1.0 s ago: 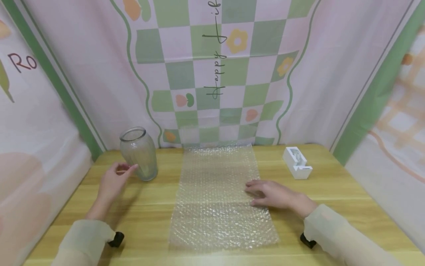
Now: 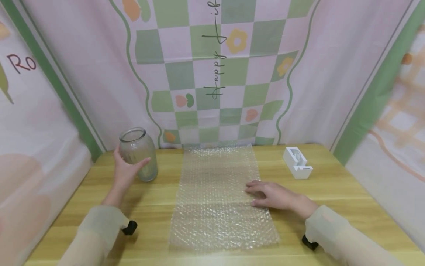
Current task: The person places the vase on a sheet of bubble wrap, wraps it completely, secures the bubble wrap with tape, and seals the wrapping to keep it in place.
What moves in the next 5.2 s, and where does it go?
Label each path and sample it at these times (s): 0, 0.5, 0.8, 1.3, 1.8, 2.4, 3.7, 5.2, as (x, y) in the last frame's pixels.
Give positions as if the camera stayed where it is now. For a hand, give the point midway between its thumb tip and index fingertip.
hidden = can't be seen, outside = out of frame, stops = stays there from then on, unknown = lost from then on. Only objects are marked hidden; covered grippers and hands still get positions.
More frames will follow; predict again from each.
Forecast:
clear ribbed glass vase: (139, 154) (139, 154) (139, 154) (139, 154) (140, 153) (145, 152) (163, 158) (201, 193)

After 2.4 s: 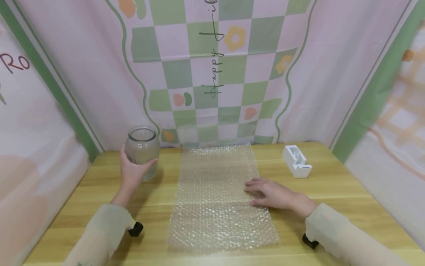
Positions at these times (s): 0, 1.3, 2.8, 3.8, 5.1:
clear ribbed glass vase: (142, 151) (161, 158) (199, 193) (210, 200) (224, 207)
left hand: (149, 151) (168, 161) (211, 194) (222, 200) (212, 209)
right hand: (256, 197) (258, 190) (237, 189) (242, 194) (263, 197)

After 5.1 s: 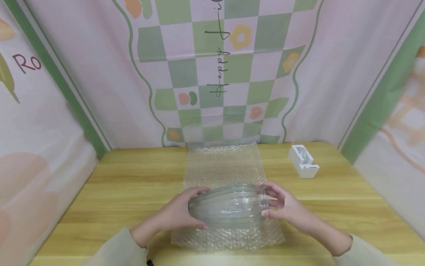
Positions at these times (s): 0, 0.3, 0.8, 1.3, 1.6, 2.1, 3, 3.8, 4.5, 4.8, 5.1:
clear ribbed glass vase: (229, 206) (229, 208) (230, 212) (230, 216) (230, 217) (230, 217) (230, 216) (231, 216) (231, 212) (230, 211) (231, 209)
left hand: (217, 208) (218, 210) (219, 213) (219, 215) (219, 215) (229, 220) (231, 223) (228, 220) (228, 216) (228, 214) (228, 212)
right hand: (268, 198) (268, 199) (267, 204) (267, 207) (267, 209) (268, 209) (258, 222) (261, 223) (261, 213) (261, 212) (258, 210)

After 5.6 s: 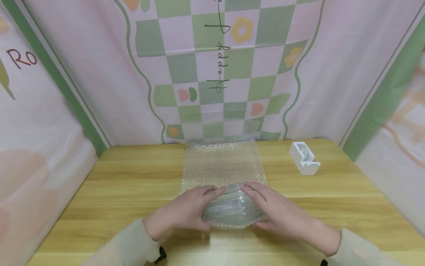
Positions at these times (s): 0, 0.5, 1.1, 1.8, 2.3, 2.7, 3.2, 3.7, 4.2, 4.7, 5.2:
left hand: (227, 206) (228, 206) (228, 206) (227, 206) (228, 205) (227, 204) (227, 199) (227, 197) (227, 193) (225, 190) (225, 189)
right hand: (256, 205) (258, 204) (259, 206) (255, 207) (256, 207) (257, 206) (256, 202) (256, 198) (257, 195) (257, 193) (256, 189)

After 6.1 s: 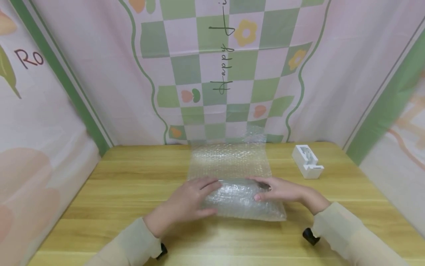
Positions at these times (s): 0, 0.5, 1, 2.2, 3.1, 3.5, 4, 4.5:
right hand: (259, 186) (258, 184) (257, 180) (256, 193) stops

